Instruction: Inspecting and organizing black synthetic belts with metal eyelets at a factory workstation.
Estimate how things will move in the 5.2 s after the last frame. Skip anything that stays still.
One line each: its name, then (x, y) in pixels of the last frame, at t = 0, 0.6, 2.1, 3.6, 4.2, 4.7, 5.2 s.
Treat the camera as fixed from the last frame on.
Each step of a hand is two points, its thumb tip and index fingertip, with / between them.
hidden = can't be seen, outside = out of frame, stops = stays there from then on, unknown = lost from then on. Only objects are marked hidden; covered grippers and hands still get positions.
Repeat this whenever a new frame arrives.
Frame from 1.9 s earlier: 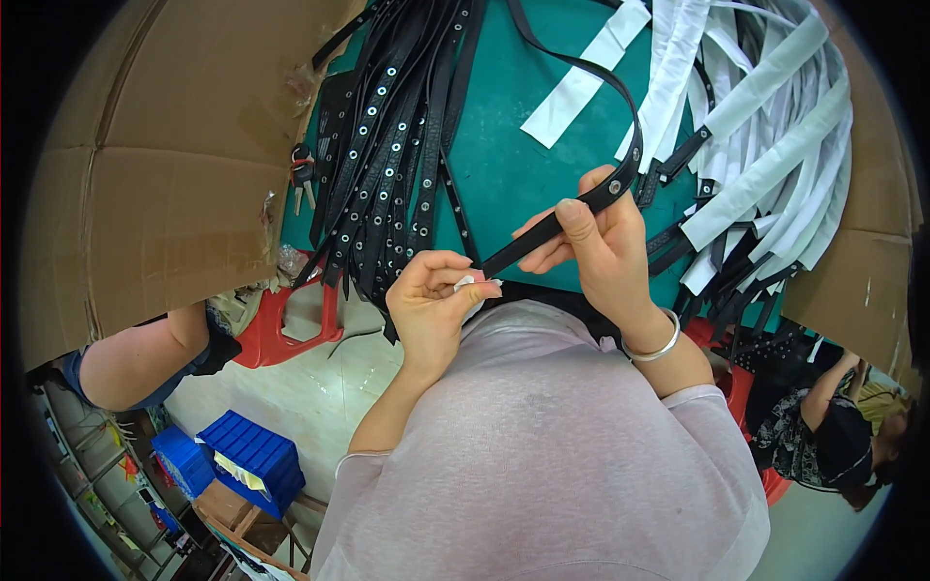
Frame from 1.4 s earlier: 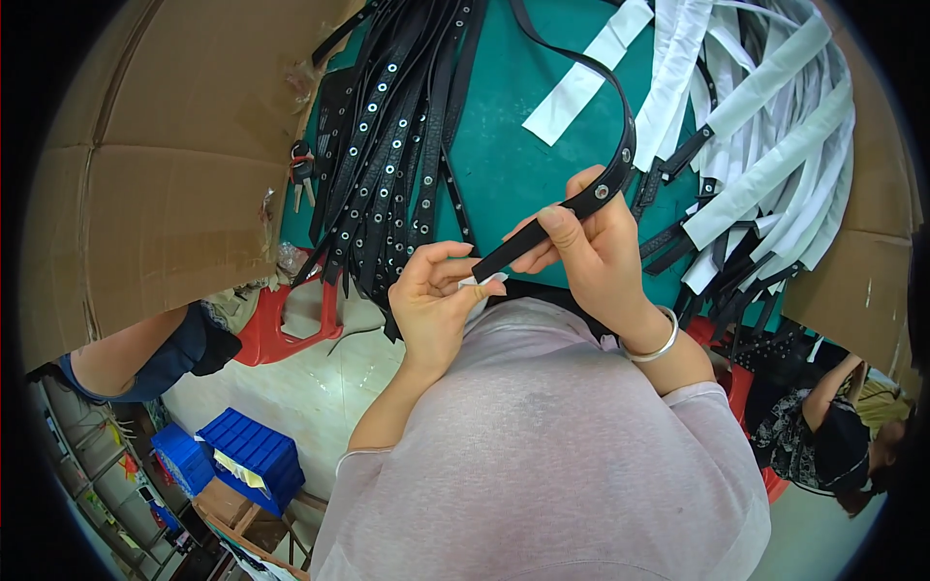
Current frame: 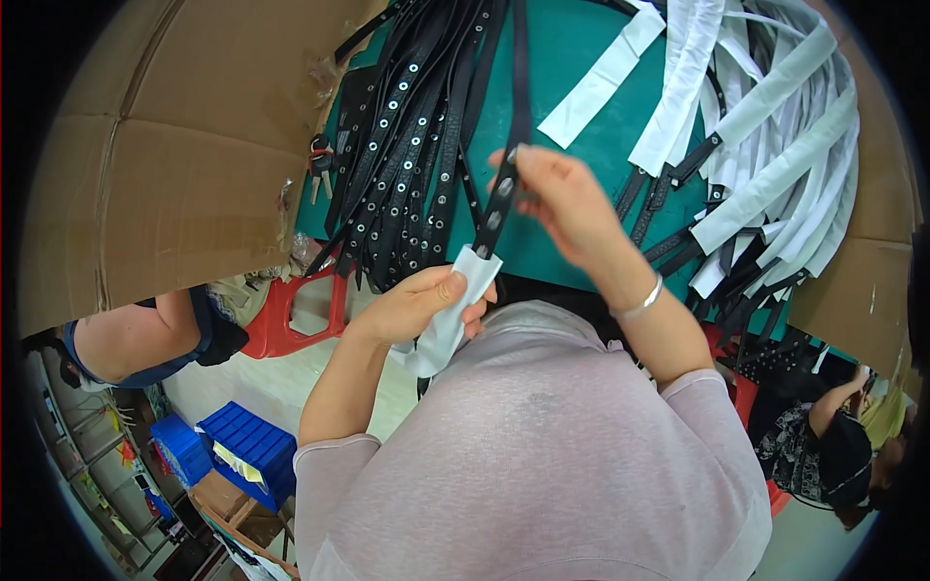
black belt with metal eyelets: (520, 102) (494, 109) hidden (439, 198) (459, 203) (479, 191) (429, 63)
white belt sleeve: (450, 317) (430, 307) (302, 140) (385, 339) (397, 320) (403, 311) (347, 271)
left hand: (461, 275)/(488, 301) (434, 242)/(476, 264) unknown
right hand: (510, 160)/(490, 167) (464, 196)/(455, 202) (354, 343)/(339, 340) (448, 189)/(453, 192) (468, 149)/(449, 146) (487, 159)/(479, 154) (452, 202)/(439, 156)

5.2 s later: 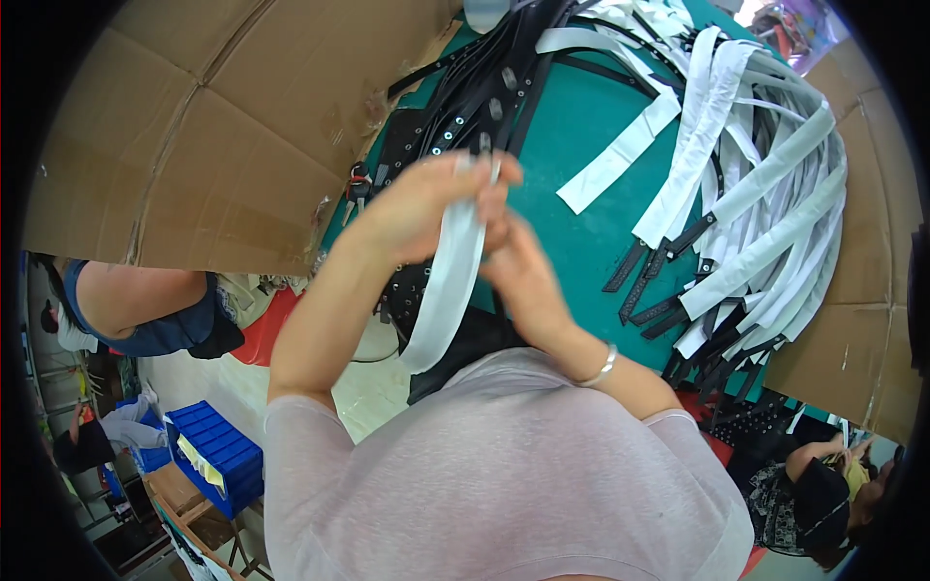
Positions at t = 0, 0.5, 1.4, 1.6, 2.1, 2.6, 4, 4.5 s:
black belt with metal eyelets: (491, 128) (597, 313) hidden hidden hidden hidden hidden hidden
white belt sleeve: (450, 283) (745, 182) (766, 149) stops
white belt sleeve: (628, 145) (628, 145) (628, 148) (573, 189) (440, 398) (480, 392) (468, 363) (312, 357)
black belt with metal eyelets: hidden hidden (495, 225) (495, 225) (538, 243) (633, 155) (549, 194) (293, 199)
left hand: (480, 162)/(510, 177) (504, 307)/(522, 293) (533, 254)/(562, 227) (438, 255)/(447, 244) (222, 451)/(196, 412) (519, 309)/(519, 299) (482, 267)/(493, 277) (289, 251)/(317, 259)
right hand: (487, 249)/(477, 207) (845, 122)/(839, 106) (565, 252)/(562, 243) (527, 267)/(529, 253) (548, 277)/(539, 278) (619, 214)/(606, 205) (498, 278)/(499, 268) (374, 439)/(336, 397)

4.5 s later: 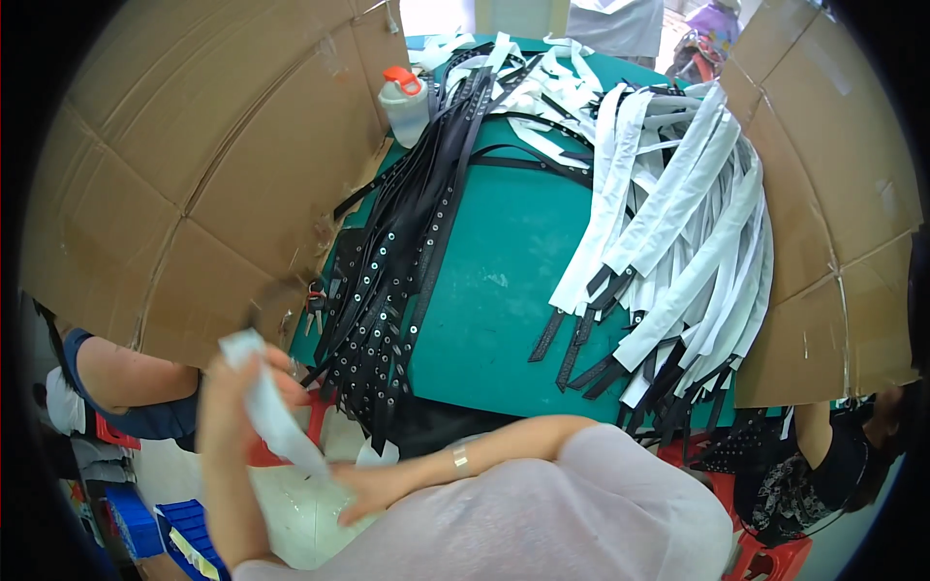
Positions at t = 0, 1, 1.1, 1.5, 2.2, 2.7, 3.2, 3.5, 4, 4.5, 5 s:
white belt sleeve: (286, 428) (373, 457) (359, 464) (353, 465) (403, 442) (407, 448) (409, 437) (415, 418) (432, 401) (569, 292) (710, 205)
black belt with metal eyelets: (269, 302) (416, 306) (385, 343) (399, 322) (410, 351) (410, 366) (424, 356) (447, 342) (515, 303) (642, 94) hidden
left hand: (265, 341)/(287, 349) (369, 413)/(404, 429) (352, 418)/(388, 432) (337, 429)/(380, 437) (385, 415)/(427, 423) (379, 417)/(421, 431) (383, 406)/(426, 420) (408, 383)/(441, 403) (450, 346)/(478, 372) (483, 266)/(499, 255) (452, 256)/(452, 227)
right hand: (347, 511)/(313, 474) (402, 335)/(404, 343) (376, 372)/(383, 381) (364, 356)/(359, 352) (410, 383)/(402, 376) (407, 334)/(401, 339) (420, 332)/(408, 334) (446, 322)/(433, 317) (495, 298)/(475, 289) (587, 245)/(586, 254) (554, 118)/(578, 102)

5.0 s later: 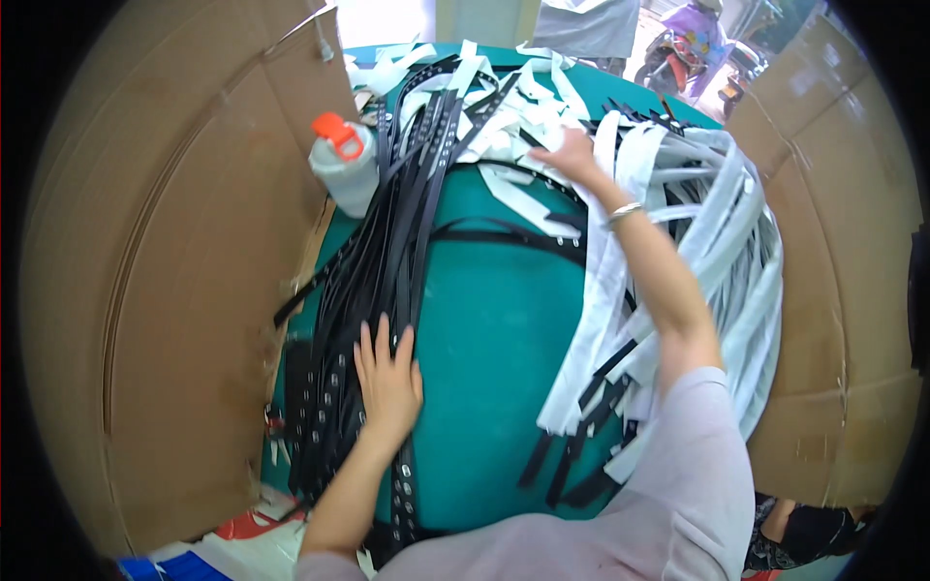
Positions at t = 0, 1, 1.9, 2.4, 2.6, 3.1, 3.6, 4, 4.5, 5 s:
tangled bunch of white sleeves: (526, 116) (504, 135) (488, 320) (473, 342) (487, 350) (466, 402) (524, 259) (494, 380) stops
white belt sleeve: hidden hidden hidden hidden (405, 465) (452, 521) outside (386, 570) (328, 566) (379, 559)
black belt with metal eyelets: hidden hidden hidden hidden hidden hidden hidden hidden (335, 400) (399, 412)
left hand: (409, 366)/(404, 332) (408, 390)/(408, 362) (375, 444)/(378, 428) (438, 444)/(440, 419) (408, 477)/(388, 450) (443, 542)/(452, 534) outside outside/(385, 580) (300, 558)/(313, 548) (378, 544)/(370, 532)
right hand: (522, 159)/(550, 132) (469, 155)/(483, 117) (577, 233)/(572, 220) (519, 453)/(490, 429) (589, 374)/(588, 359) (492, 471)/(469, 448) (515, 254)/(535, 225) (383, 553)/(374, 547) (287, 427)/(323, 442) (429, 471)/(422, 471)

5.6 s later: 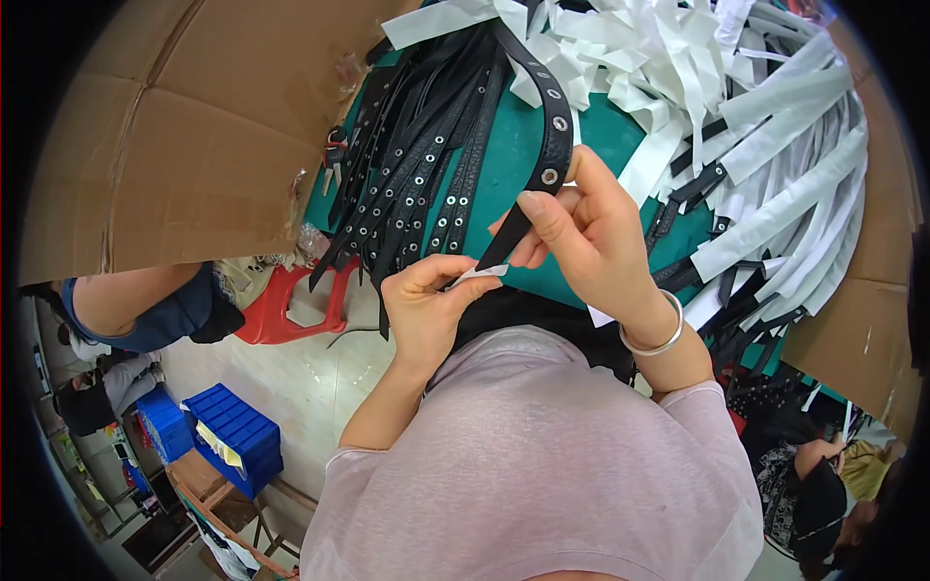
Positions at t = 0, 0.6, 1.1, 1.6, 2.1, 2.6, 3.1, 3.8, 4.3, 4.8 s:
white belt sleeve: (477, 276) (457, 290) (433, 326) (408, 316) (395, 321) (391, 299) (401, 308) (387, 309) (404, 306) (415, 293)
black belt with metal eyelets: (549, 94) (474, 126) (449, 149) (396, 145) (402, 164) (392, 155) (409, 201) (389, 213) (433, 182) (473, 172)
left hand: (486, 278)/(475, 262) (452, 252)/(457, 247) (414, 305)/(447, 333) (371, 290)/(426, 307) (360, 282)/(419, 305) (350, 276)/(418, 297) (364, 286)/(426, 306) (349, 272)/(417, 292) (372, 274)/(434, 295) (401, 248)/(467, 272)
right hand: (527, 198)/(525, 186) (469, 245)/(477, 244) (427, 202)/(433, 216) (377, 158)/(375, 166) (396, 218)/(391, 236) (399, 195)/(390, 201) (408, 160)/(389, 176) (386, 252)/(394, 255) (408, 222)/(396, 206) (492, 55)/(452, 58)

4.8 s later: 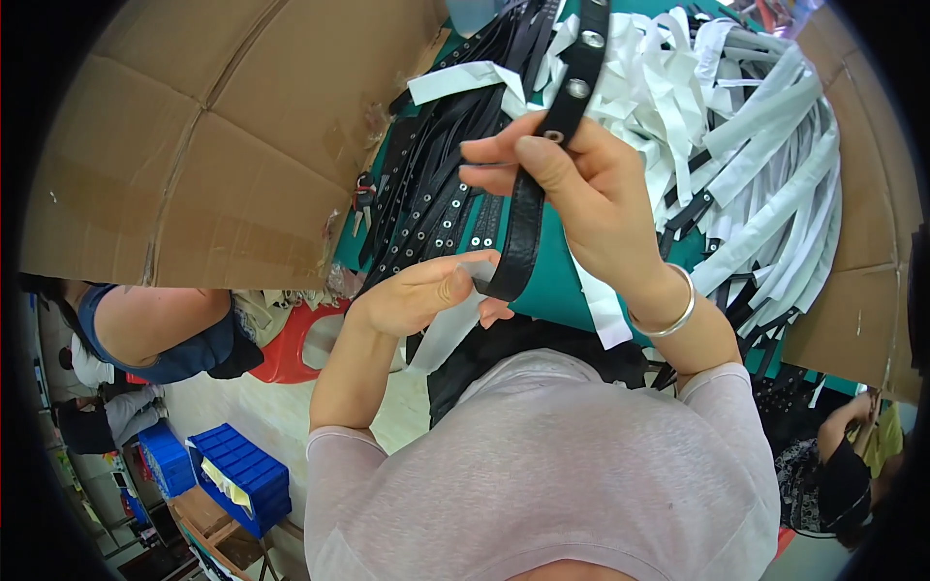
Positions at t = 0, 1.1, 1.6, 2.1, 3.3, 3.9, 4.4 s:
white belt sleeve: (450, 322) (545, 273) (628, 150) (631, 98) (669, 101) (800, 157) (800, 157)
black belt with metal eyelets: (526, 211) (738, 96) hidden hidden hidden hidden hidden
white belt sleeve: hidden hidden hidden hidden hidden (642, 147) (397, 221)
left hand: (458, 274)/(506, 298) (700, 198)/(673, 213) unknown
right hand: (542, 123)/(507, 122) (778, 28)/(766, 7) unknown

